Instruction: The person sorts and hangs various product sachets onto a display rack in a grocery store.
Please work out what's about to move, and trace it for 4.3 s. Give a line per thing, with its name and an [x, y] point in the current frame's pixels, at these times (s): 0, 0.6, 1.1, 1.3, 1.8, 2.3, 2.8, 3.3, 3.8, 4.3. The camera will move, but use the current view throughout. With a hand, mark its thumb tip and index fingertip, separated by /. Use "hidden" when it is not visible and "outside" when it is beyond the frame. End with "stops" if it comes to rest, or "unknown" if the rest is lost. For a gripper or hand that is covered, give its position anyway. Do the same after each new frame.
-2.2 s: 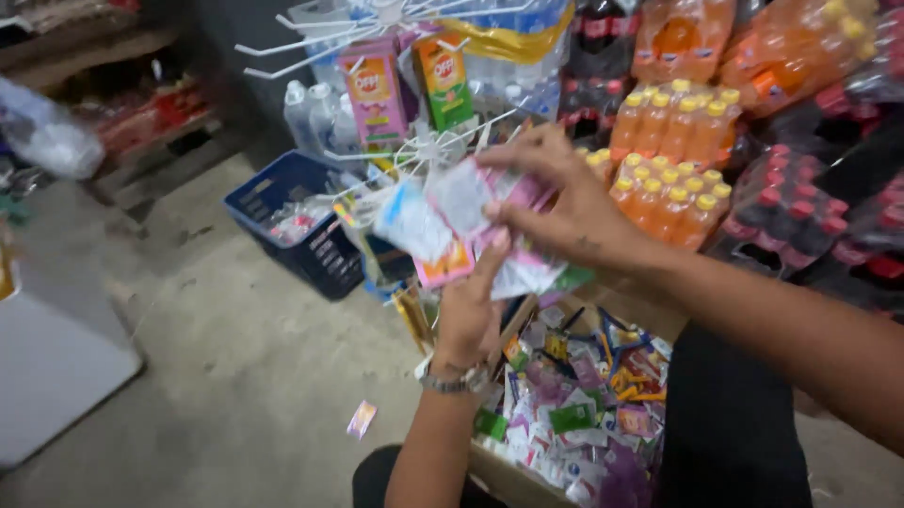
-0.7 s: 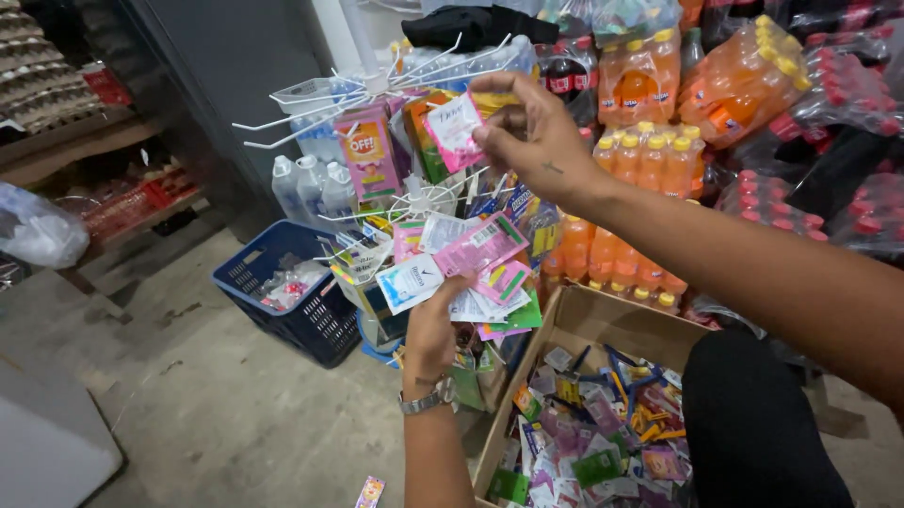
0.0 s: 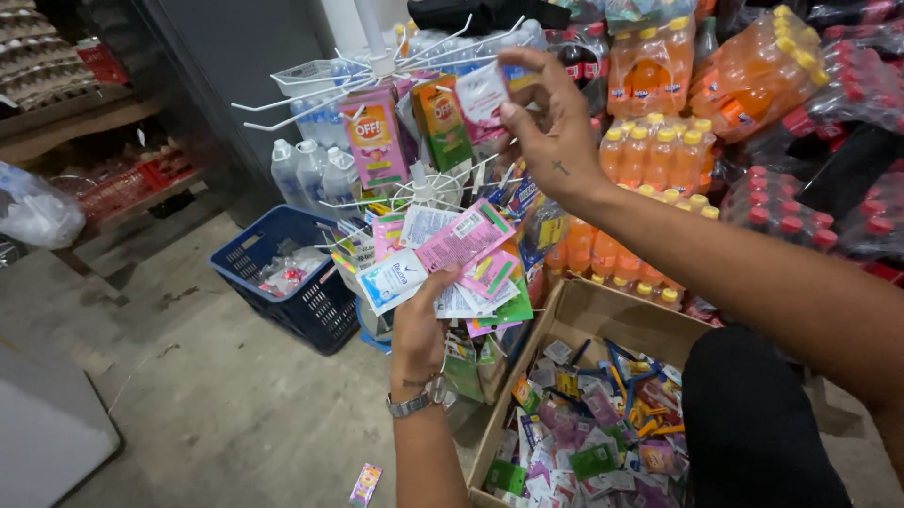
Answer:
bunch of assorted sachets: [459, 271] [456, 273] [454, 275] [456, 276] [457, 279] [449, 235] [438, 232] [449, 276] [463, 272] [464, 244]
white and magenta Dove sachet: [483, 102] [496, 103] [492, 106] [490, 110] [455, 115] [438, 122] stops
white and blue Rexona sachet: [393, 279] [390, 283] [388, 285] [391, 286] [394, 289] [416, 284] [409, 262] [398, 230] [402, 243] [457, 183]
pink OFF! sachet: [465, 238] [463, 241] [462, 240] [464, 241] [465, 247] [518, 222] [501, 212] [500, 203] [500, 194] [499, 184]
pink OFF! sachet: [388, 237] [387, 239] [385, 240] [386, 241] [390, 243] [413, 232] [411, 255] [407, 266] [416, 256] [417, 238]
left hand: [450, 273]/[451, 255] [449, 275]/[450, 256] [448, 276]/[449, 256] [450, 277]/[453, 262] [453, 280]/[453, 265] [475, 295]/[461, 267] [478, 290]/[462, 262] [461, 282]/[460, 260] [458, 270]/[465, 248] [475, 248]/[471, 227]
right hand: [502, 109]/[502, 59] [515, 103]/[509, 73] [507, 107]/[495, 85] [511, 111]/[497, 89] [456, 155]/[439, 140] [422, 331]/[403, 262] [429, 301]/[405, 256] [426, 253]/[412, 235] [461, 268]/[429, 256] [506, 218]/[472, 197]

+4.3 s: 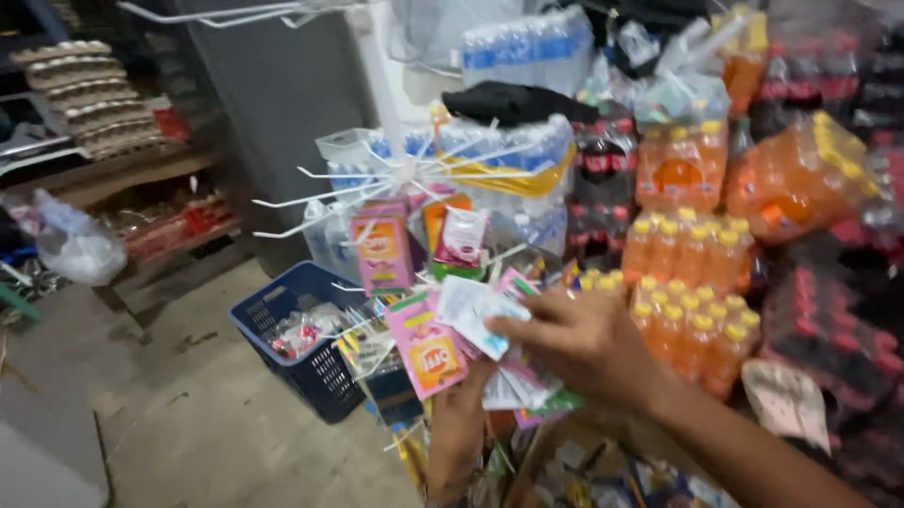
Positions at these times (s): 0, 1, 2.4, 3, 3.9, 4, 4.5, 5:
bunch of assorted sachets: [477, 353] [442, 390] [438, 421] [421, 415] [439, 417] [439, 417] [441, 407] [440, 406]
white and blue Rexona sachet: [480, 316] [496, 240] [485, 239] [459, 239] [463, 262] stops
pink OFF! sachet: [517, 289] [455, 364] [456, 393] [441, 391] [452, 391] [465, 366] [520, 229] [523, 232]
white and pink Rexona sachet: hidden [410, 341] [402, 361] [387, 365] [403, 352] stops
pink OFF! sachet: [427, 343] [374, 392] [358, 418] [342, 424] [374, 430] [376, 424] [381, 412] [378, 412]
pink OFF! sachet: hidden [489, 391] [494, 427] [477, 423] [495, 410] [492, 409] [497, 400] [495, 400]
left hand: [490, 359]/[486, 332] [447, 397]/[442, 368] [444, 429]/[435, 386] [427, 431]/[418, 390] [468, 425]/[449, 378] [467, 421]/[452, 380] [463, 415]/[447, 374] [463, 418]/[444, 374]
right hand: [530, 343]/[494, 322] [503, 257]/[494, 182] [500, 238]/[482, 200] [480, 248]/[471, 224] [466, 364]/[459, 340] [472, 343]/[460, 320] [560, 225]/[536, 200] [558, 220]/[570, 251]

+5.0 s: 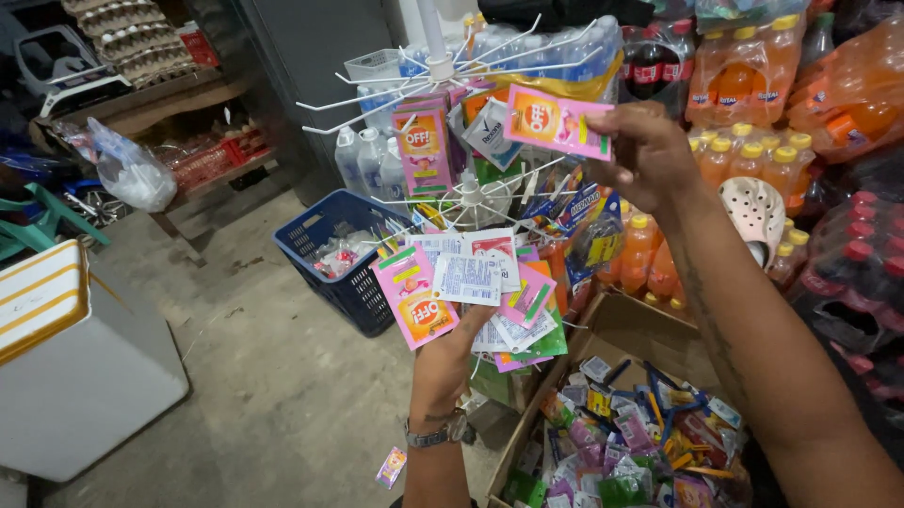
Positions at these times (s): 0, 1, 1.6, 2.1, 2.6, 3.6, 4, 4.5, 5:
pink OFF! sachet: [559, 123] [521, 131] [476, 127] stops
white and pink Rexona sachet: [468, 279] [468, 276] [463, 281] [459, 272] [516, 136] [489, 137] stops
white Rexona sachet marked 15: [493, 255] [495, 254] [497, 264] [497, 262] [497, 260] [492, 261] [490, 260] [501, 254] [532, 128]
pink OFF! sachet: [523, 295] [525, 293] [524, 298] [524, 294] [524, 291] [521, 290] [519, 289] [513, 287] [498, 281]
right hand: [601, 116]/[611, 149] [549, 151]/[562, 180] [486, 264]/[492, 250] [470, 293]/[477, 273] [540, 131]/[538, 96] [518, 156]/[509, 127] [484, 245]/[477, 199] [502, 253]/[486, 226] [554, 122]/[556, 118]

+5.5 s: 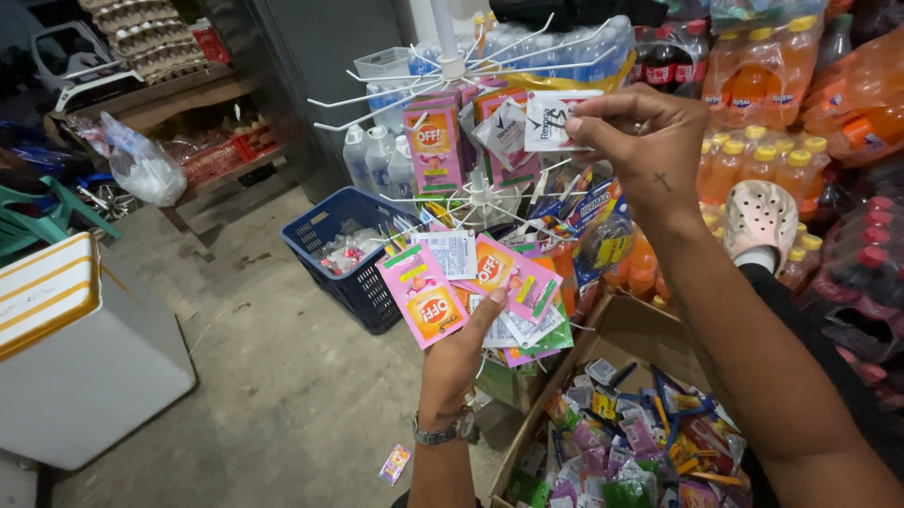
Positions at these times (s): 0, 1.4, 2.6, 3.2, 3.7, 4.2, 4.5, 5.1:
bunch of assorted sachets: [477, 294] [504, 297] [476, 280] [473, 289] [515, 272] [521, 270] [531, 261] [536, 283]
white Rexona sachet marked 15: [561, 121] [456, 149] [456, 149] [456, 149] [456, 149] [456, 149] [456, 149] hidden
white and pink Rexona sachet: [448, 254] [480, 251] [498, 130] [483, 166] [465, 209] [560, 189] [557, 171] [614, 137]
pink OFF! sachet: [422, 295] [453, 293] [421, 279] [471, 291] [460, 272] [467, 268] [476, 260] [482, 280]
pink OFF! sachet: [510, 278] [538, 290] [496, 259] [517, 252] [533, 246] [546, 247] [559, 242] [566, 266]
pink OFF! sachet: hidden hidden hidden hidden hidden hidden [502, 215] [511, 235]
left hand: [498, 296]/[494, 278] [526, 303]/[519, 278] [478, 291]/[467, 265] [312, 335]/[287, 307] [529, 289]/[515, 254] [538, 271]/[534, 239] [553, 264]/[546, 233] [560, 287]/[552, 266]
right hand: [576, 118]/[580, 111] [488, 262]/[474, 210] [541, 112]/[536, 118] unknown

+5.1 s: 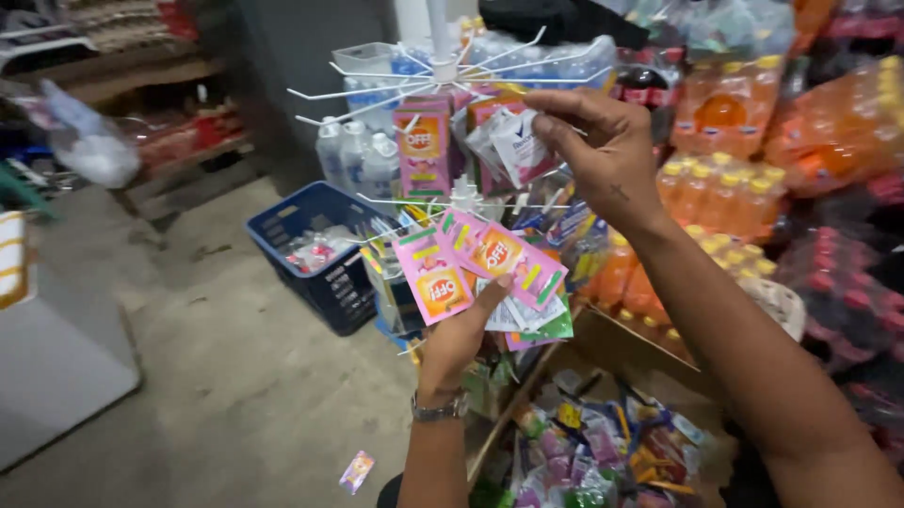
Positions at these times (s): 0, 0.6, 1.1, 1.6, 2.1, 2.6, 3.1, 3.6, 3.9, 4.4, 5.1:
bunch of assorted sachets: [484, 279] [489, 278] [516, 288] [551, 335] [505, 291] [492, 286] [469, 283] [462, 290] [463, 289] [503, 299] [497, 291]
white and pink Rexona sachet: [520, 144] [556, 131] [537, 126] [537, 126] [537, 126] [537, 126] [537, 126] hidden hidden hidden hidden
pink OFF! sachet: [434, 277] [454, 277] [475, 278] [513, 296] [553, 131] [534, 148] [528, 126] [521, 119] [543, 115] [588, 109] [588, 109]
pink OFF! sachet: [513, 264] [520, 262] [545, 273] [531, 272] [515, 271] [502, 266] [477, 263] [467, 268] [468, 268] [506, 253] [534, 136]
pink OFF! sachet: [462, 234] [458, 239] [494, 240] [476, 244] [455, 248] [441, 244] [414, 248] [403, 253] [404, 254] [439, 257] [456, 259]
left hand: [505, 283]/[501, 264] [508, 283]/[487, 249] [536, 293]/[523, 262] [549, 315]/[529, 270] [506, 287]/[496, 262] [491, 282]/[476, 252] [467, 282]/[445, 249] [461, 288]/[452, 263] [460, 287]/[448, 260] [496, 286]/[486, 261] [489, 284]/[483, 261]
right hand: [541, 124]/[531, 102] [524, 134]/[514, 99] [557, 173]/[562, 145] [515, 300]/[487, 271] [550, 152]/[549, 92] [535, 169]/[533, 119] [521, 191]/[504, 159] [515, 172]/[516, 108] [540, 151]/[548, 93] [523, 278]/[497, 223] [536, 166]/[545, 129]

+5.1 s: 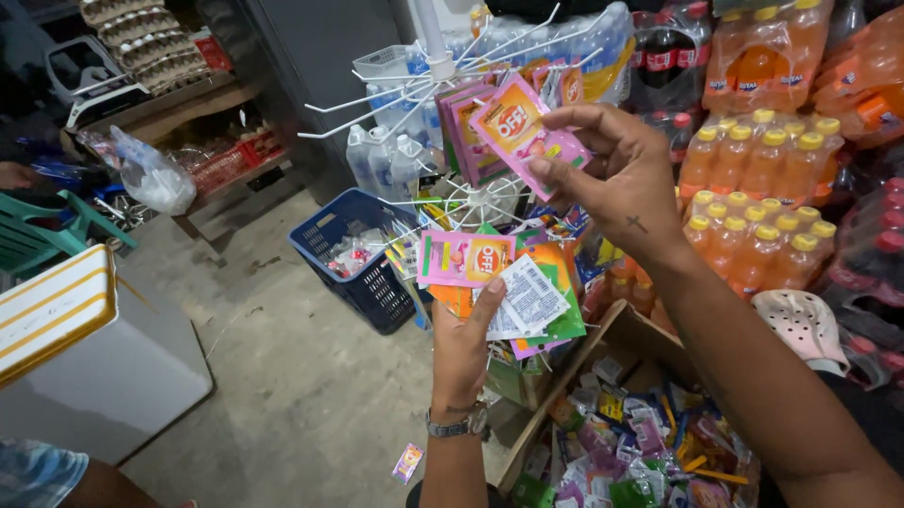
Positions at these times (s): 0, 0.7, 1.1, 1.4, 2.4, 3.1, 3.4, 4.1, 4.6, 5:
bunch of assorted sachets: [508, 289] [511, 295] [524, 313] [523, 306] [513, 300] [516, 301] [507, 299] [490, 291] stops
pink OFF! sachet: [528, 135] [488, 143] [480, 145] [480, 145] [480, 145] [480, 145] hidden hidden hidden hidden
pink OFF! sachet: [466, 260] [472, 263] [484, 266] [505, 230] [549, 114] [519, 139] [490, 144] [482, 144] stops
white and red Rexona sachet: [530, 295] [535, 300] [549, 317] [548, 315] [537, 313] [540, 314] [530, 307] [502, 281] [513, 260] [522, 170]
left hand: [498, 284]/[494, 260] [503, 288]/[497, 264] [520, 297]/[510, 262] [524, 300]/[516, 270] [514, 294]/[495, 248] [515, 296]/[496, 250] [505, 292]/[494, 253] [478, 285]/[463, 252] [474, 281]/[461, 248] [471, 283]/[455, 249]
right hand: [536, 164]/[545, 125] [512, 188]/[498, 148] [493, 271]/[480, 218] [510, 241]/[506, 218] [567, 145]/[602, 83] [549, 154]/[542, 133] [518, 190]/[503, 159] [511, 292]/[483, 229] [545, 290]/[498, 253] [533, 181]/[526, 163]

